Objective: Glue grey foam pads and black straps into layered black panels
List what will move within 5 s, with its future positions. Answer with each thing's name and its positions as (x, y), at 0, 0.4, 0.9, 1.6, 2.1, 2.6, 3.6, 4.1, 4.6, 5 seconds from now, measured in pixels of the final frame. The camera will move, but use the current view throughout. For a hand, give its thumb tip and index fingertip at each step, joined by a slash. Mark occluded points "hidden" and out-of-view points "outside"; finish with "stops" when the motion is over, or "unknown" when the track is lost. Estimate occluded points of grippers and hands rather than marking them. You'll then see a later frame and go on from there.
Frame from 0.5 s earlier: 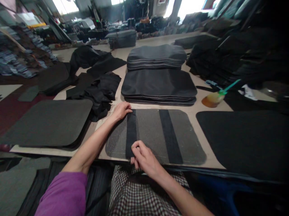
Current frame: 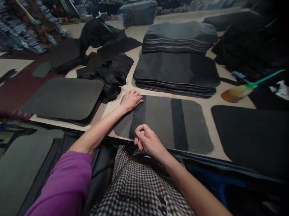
black fabric strap: (138, 117) (137, 117) (138, 118) (136, 121) (135, 122) (135, 122) (137, 121) (146, 121) (174, 126) (174, 126)
black printed lining sheet: (253, 138) (253, 138) (253, 138) (253, 138) (253, 138) (253, 138) (253, 138) (253, 138) (253, 138) outside
left hand: (143, 101)/(142, 99) (142, 103)/(142, 100) (142, 103)/(142, 99) (142, 105)/(141, 101) (142, 104)/(141, 101) (142, 104)/(140, 101) (142, 104)/(141, 101) (143, 103)/(143, 99) (144, 100)/(141, 97) (180, 104)/(181, 95)
right hand: (136, 131)/(136, 133) (137, 136)/(136, 137) (137, 137)/(137, 137) (136, 142)/(137, 144) (134, 142)/(137, 146) (139, 137)/(138, 139) (135, 139)/(137, 142) (135, 142)/(138, 143) (207, 142)/(201, 136) (263, 153)/(257, 150)

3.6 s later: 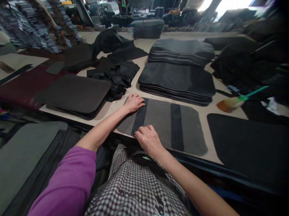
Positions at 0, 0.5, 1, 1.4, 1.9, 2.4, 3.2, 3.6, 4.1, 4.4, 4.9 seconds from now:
black fabric strap: (140, 116) (146, 117) (163, 120) stops
black printed lining sheet: (251, 147) (251, 147) (251, 147) (260, 150) (268, 153) (268, 151) (270, 152) (280, 150) (277, 150) (271, 148) (228, 144)
left hand: (145, 104)/(144, 102) (146, 104)/(145, 101) (147, 101)/(144, 99) (179, 107)/(180, 99) (229, 137)/(234, 132) (273, 150)/(260, 150) (264, 148)/(249, 143) (269, 146)/(252, 142) (267, 142)/(252, 140) (288, 140)/(267, 144) (256, 144)/(242, 137)
right hand: (136, 135)/(138, 137) (136, 137)/(138, 138) (200, 139)/(196, 135) (251, 158)/(247, 155) (277, 158)/(271, 154) (284, 158)/(274, 152) outside outside outside/(285, 158) outside/(278, 150) outside

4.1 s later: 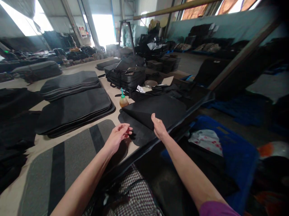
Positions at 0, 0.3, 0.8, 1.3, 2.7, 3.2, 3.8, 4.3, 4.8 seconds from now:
black printed lining sheet: (156, 110) (153, 113) (146, 122) (148, 121) (80, 162) (79, 164) (86, 159) (87, 158) (84, 158)
left hand: (129, 125)/(129, 126) (131, 120)/(134, 123) (129, 129)/(127, 126) (127, 129)/(127, 127) unknown
right hand: (153, 115)/(147, 122) (142, 127)/(137, 124) (167, 109)/(171, 107) (169, 106)/(171, 107) (115, 142)/(120, 140) (115, 143)/(119, 141) (113, 144)/(121, 140) (113, 145)/(120, 141) (112, 145)/(118, 137)

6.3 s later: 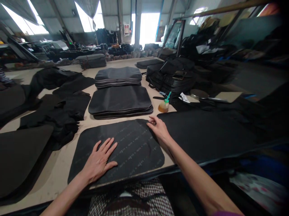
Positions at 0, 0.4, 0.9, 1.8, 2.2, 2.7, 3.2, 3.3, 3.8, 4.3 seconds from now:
left hand: (116, 162)/(118, 143) (115, 162)/(116, 143) (98, 141)/(94, 130) (108, 175)/(106, 157) (87, 199)/(84, 177) (85, 136)/(84, 129) unknown
right hand: (149, 123)/(149, 118) (144, 126)/(145, 118) (130, 132)/(133, 122) (129, 160)/(131, 145) (152, 166)/(151, 148) (145, 125)/(145, 120) (144, 126)/(144, 120) (143, 127)/(144, 120) (141, 124)/(144, 122) (151, 137)/(150, 134)

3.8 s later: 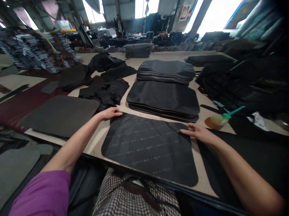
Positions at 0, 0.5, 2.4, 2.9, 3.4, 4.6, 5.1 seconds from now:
black printed lining sheet: (148, 146) (146, 144) (163, 95) stops
dark grey foam pad: (61, 114) (61, 114) hidden hidden (154, 165) (149, 143) (149, 143)
left hand: (123, 115)/(120, 116) (116, 128)/(116, 128) unknown
right hand: (180, 130)/(182, 129) (190, 150)/(187, 146) (192, 154)/(185, 152) (196, 156)/(189, 149) (211, 171)/(211, 159) (226, 132)/(238, 130) unknown

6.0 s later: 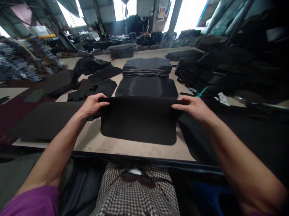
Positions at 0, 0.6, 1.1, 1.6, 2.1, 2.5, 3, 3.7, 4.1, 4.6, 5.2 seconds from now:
dark grey foam pad: (139, 119) (133, 146) (131, 145) (134, 145) (133, 146) (134, 147) (132, 148) (38, 145) (23, 138) (47, 149) (90, 151)
left hand: (109, 104)/(107, 102) (89, 154)/(95, 149) (90, 153)/(94, 146) (88, 143)/(93, 138) (89, 126)/(91, 128) (100, 126)/(100, 126) (107, 120)/(102, 121) outside unknown
right hand: (171, 106)/(177, 106) (172, 175)/(160, 173) (177, 173)/(167, 162) (170, 170)/(160, 161) (166, 179)/(168, 169) (167, 164)/(159, 166) (158, 171)/(151, 168) (101, 181)/(99, 169) (88, 178)/(82, 169) (90, 171)/(87, 160) (114, 195)/(113, 175)

